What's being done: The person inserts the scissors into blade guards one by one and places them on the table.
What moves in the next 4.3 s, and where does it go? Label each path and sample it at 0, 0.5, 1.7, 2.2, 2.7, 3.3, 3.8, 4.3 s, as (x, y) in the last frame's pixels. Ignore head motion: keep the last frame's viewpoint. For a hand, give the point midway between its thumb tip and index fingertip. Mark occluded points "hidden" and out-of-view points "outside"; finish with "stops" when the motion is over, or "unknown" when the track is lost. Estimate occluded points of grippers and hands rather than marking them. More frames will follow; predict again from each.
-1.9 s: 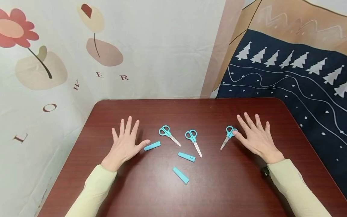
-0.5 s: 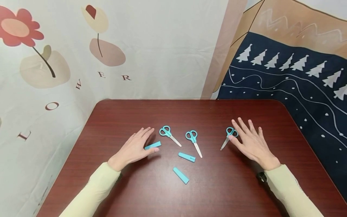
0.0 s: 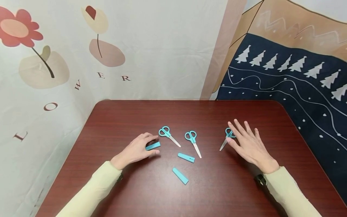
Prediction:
turquoise blade guard: (153, 146) (153, 146) (153, 147) (154, 147) (156, 146) (159, 144) (164, 144) (168, 145)
turquoise-handled scissors: (227, 138) (227, 138) (230, 141) (230, 140) (228, 139) (220, 140) (215, 141) (209, 142)
left hand: (153, 145) (151, 149) (150, 149) (151, 150) (154, 148) (158, 145) (163, 146) (166, 146)

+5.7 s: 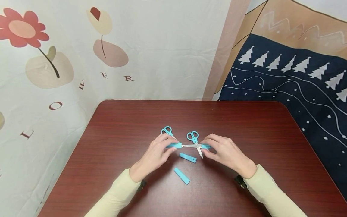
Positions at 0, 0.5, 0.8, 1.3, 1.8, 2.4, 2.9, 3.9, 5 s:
turquoise blade guard: (175, 146) (176, 146) (177, 147) (178, 148) (179, 148) (180, 148) stops
left hand: (173, 147) (174, 148) (176, 149) (177, 150) (178, 150) (180, 150) stops
right hand: (197, 149) (195, 149) (195, 150) (194, 151) (192, 151) stops

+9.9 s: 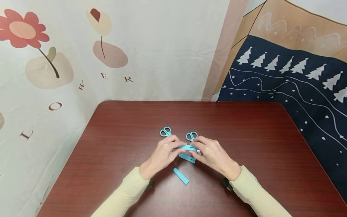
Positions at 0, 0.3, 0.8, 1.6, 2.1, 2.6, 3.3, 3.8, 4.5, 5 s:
turquoise blade guard: (183, 148) (182, 148) (182, 149) (175, 144) (165, 138) (156, 131) (158, 121) stops
turquoise-handled scissors: (191, 148) (191, 149) (191, 149) (185, 144) (173, 137) (165, 131) (165, 120) stops
left hand: (181, 149) (181, 150) (180, 151) (171, 147) (161, 140) (154, 133) (153, 122) (155, 122) (154, 119) (155, 128)
right hand: (186, 151) (187, 152) (186, 152) (194, 143) (201, 142) unknown

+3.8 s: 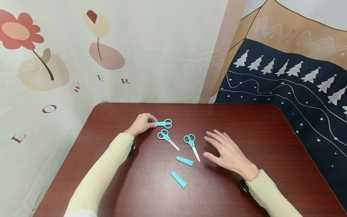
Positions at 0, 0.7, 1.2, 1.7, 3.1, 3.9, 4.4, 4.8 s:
turquoise-handled scissors: (192, 145) (192, 145) (192, 145) (192, 145) (194, 146) (202, 147) (210, 146) (211, 146)
left hand: (152, 125) (152, 121) (152, 130) (152, 142) (163, 159) (175, 173) (179, 181) (176, 183)
right hand: (200, 147) (197, 148) (188, 150) (185, 150) (192, 147) (200, 148) (206, 148) (208, 148)

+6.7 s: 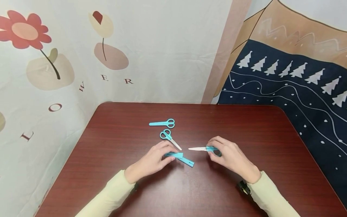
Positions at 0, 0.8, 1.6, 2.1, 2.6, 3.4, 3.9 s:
turquoise-handled scissors: (207, 148) (201, 149) (199, 151) (198, 151) (197, 152) (195, 152) (194, 153)
right hand: (204, 151) (198, 152) (196, 153) (195, 153) (194, 154) (192, 154) (191, 155)

